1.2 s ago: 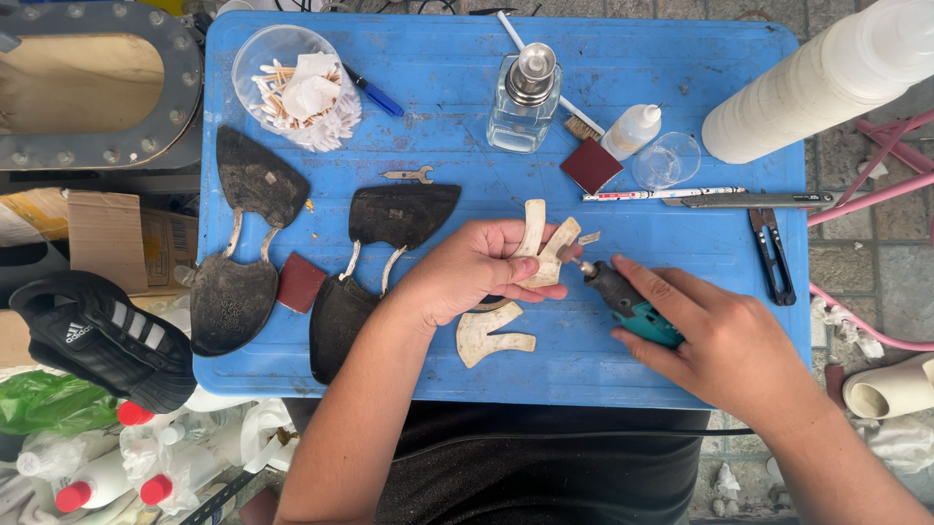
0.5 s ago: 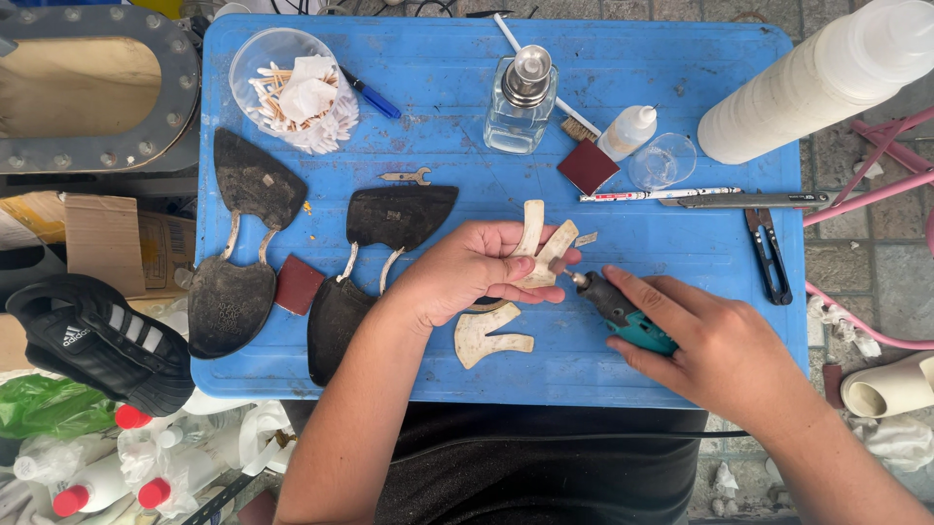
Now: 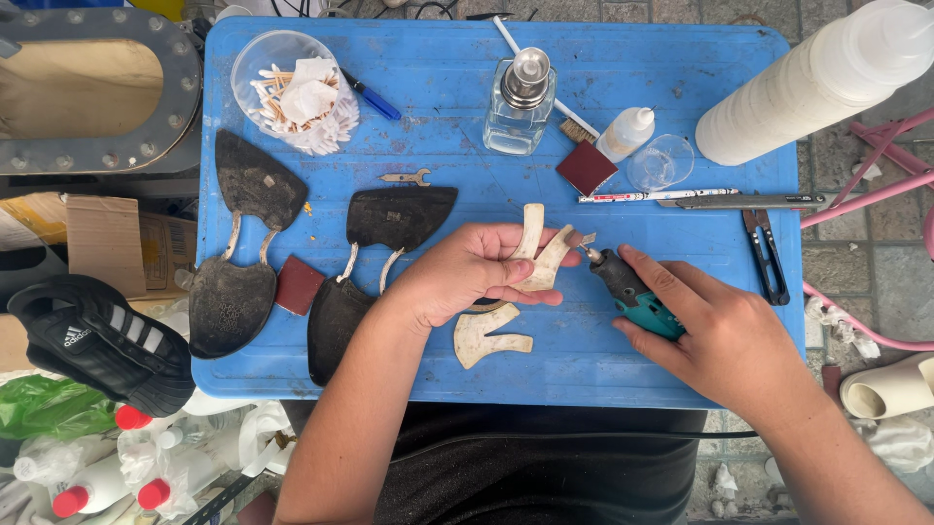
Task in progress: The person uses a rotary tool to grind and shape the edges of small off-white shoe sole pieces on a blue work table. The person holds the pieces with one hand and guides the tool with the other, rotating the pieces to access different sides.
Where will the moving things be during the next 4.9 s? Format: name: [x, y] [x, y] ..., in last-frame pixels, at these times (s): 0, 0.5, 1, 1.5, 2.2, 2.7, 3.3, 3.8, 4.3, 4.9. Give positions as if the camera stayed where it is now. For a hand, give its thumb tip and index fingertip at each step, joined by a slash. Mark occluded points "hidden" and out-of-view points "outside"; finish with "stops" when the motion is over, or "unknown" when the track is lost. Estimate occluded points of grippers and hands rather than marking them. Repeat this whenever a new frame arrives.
teal and black rotary tool: [648, 305] [645, 302] [695, 301] [632, 310] [649, 307] [621, 299] [617, 302] [630, 303] [641, 299] [647, 292]
off-white forked sole piece: [539, 258] [540, 260] [537, 248] [543, 244] [503, 247] [489, 253] [489, 253] [489, 253] [507, 243] [520, 335]
off-white forked sole piece: [483, 337] [483, 337] [483, 337] [483, 337] [483, 337] [483, 337] [483, 337] [483, 337] [483, 337] [509, 345]
left hand: [538, 270]/[568, 240] [539, 269]/[568, 244] [535, 255]/[556, 242] [530, 241]/[558, 236] [501, 241]/[505, 216] [639, 400]/[597, 333] [634, 423]/[595, 335] [604, 403]/[594, 352] [530, 277]/[510, 225] [529, 363]/[516, 318]
right hand: [620, 331]/[622, 247] [619, 327]/[621, 245] [656, 320]/[686, 235] [607, 334]/[610, 253] [630, 299]/[617, 245] [633, 272]/[594, 229] [631, 267]/[592, 226] [632, 278]/[603, 224] [635, 286]/[614, 227] [647, 284]/[622, 226]

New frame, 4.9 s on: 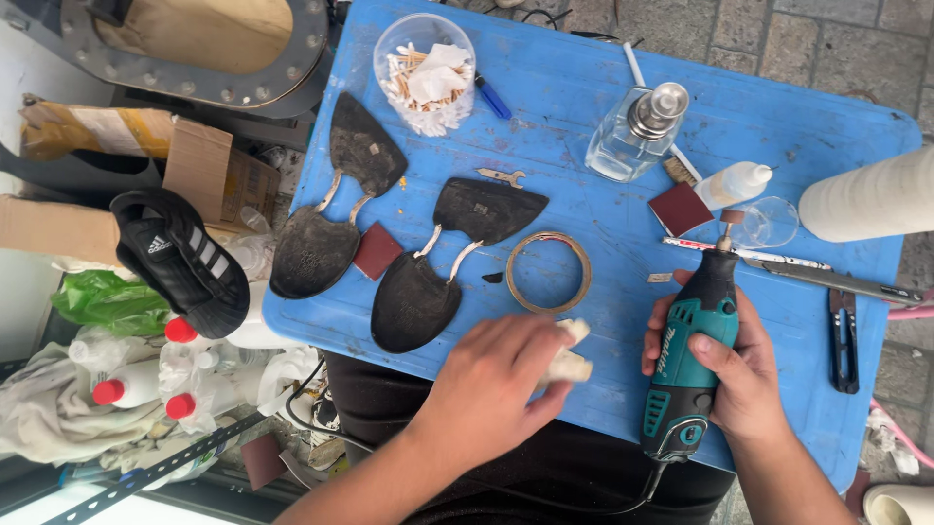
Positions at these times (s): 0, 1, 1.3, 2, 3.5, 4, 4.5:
teal and black rotary tool: [695, 347] [473, 233] [461, 182] [444, 170] stops
off-white forked sole piece: [560, 354] [561, 341] [554, 343] [633, 254] [595, 278] [589, 281] hidden
left hand: [559, 384]/[559, 337] [447, 316]/[427, 235] [429, 246]/[420, 170] [432, 223]/[406, 155] [601, 270]/[600, 255] [611, 290]/[612, 224] [638, 287]/[655, 247]
right hand: [696, 339]/[682, 275] [573, 316]/[568, 284] [567, 386]/[566, 332] [650, 259]/[641, 267] [610, 282]/[627, 270] [601, 307]/[613, 296] [633, 307]/[632, 276]

